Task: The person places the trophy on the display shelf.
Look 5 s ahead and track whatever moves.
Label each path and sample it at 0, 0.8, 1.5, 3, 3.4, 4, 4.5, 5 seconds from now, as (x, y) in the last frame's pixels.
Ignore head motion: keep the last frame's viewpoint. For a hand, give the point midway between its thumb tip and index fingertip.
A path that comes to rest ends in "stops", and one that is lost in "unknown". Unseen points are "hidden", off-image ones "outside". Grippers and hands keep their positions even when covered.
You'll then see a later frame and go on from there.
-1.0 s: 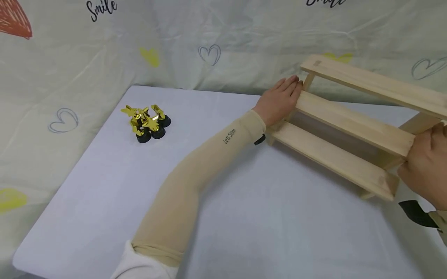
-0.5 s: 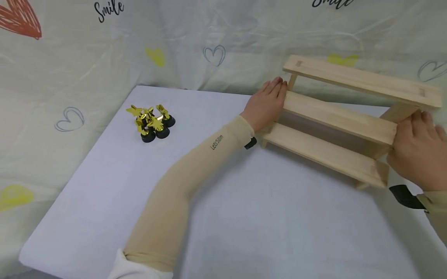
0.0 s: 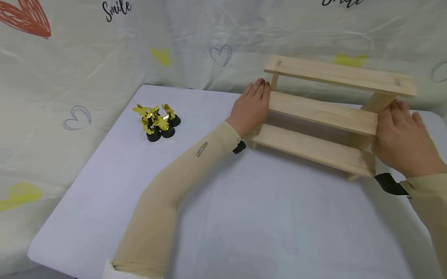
three-tier wooden display shelf: (323, 113) (301, 115) (290, 123) (286, 139) (286, 139) (282, 138) stops
left hand: (273, 90) (251, 97) (239, 104) (232, 122) (222, 123) (216, 120) unknown
right hand: (394, 120) (366, 118) (356, 121) (358, 145) (351, 146) (346, 151) (344, 143) (343, 141)

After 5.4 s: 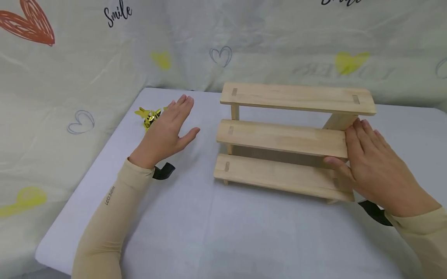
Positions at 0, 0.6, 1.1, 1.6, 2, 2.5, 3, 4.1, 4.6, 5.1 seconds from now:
left hand: (199, 114) (168, 98) (143, 92) (136, 102) (143, 112) (151, 118) (153, 118) (150, 119) stops

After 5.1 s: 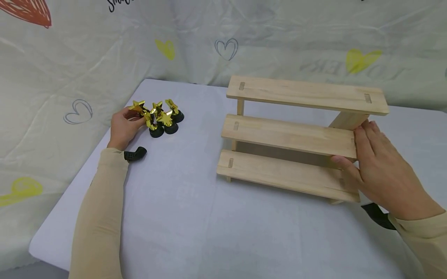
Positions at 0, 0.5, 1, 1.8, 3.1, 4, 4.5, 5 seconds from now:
gold star trophy with black base: (142, 110) (140, 109) (139, 108) (138, 106) (136, 101) (136, 96) (137, 92) (142, 89)
left hand: (150, 113) (150, 113) (149, 110) (148, 110) (145, 106) (146, 100) (147, 96) (152, 93)

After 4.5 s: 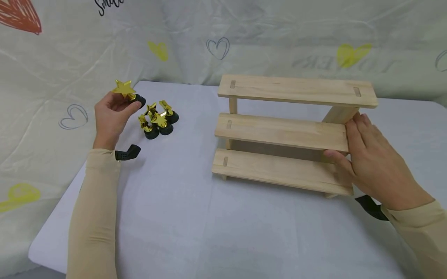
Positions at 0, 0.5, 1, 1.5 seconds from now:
gold star trophy with black base: (130, 95) (135, 92) (141, 91) (154, 92)
left hand: (140, 98) (145, 95) (152, 95) (163, 97)

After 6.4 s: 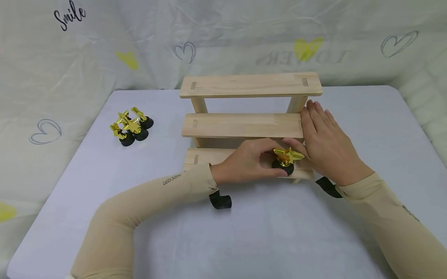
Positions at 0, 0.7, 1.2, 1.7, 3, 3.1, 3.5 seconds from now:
left hand: (293, 166) (295, 166) (296, 164) (296, 165) (232, 140) (224, 137) (194, 124)

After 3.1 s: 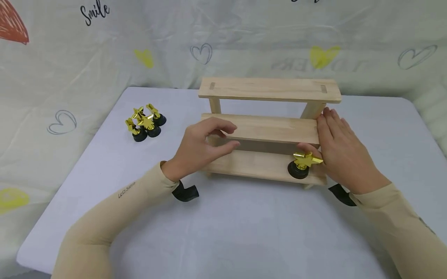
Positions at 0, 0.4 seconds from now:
left hand: (241, 138) (211, 123)

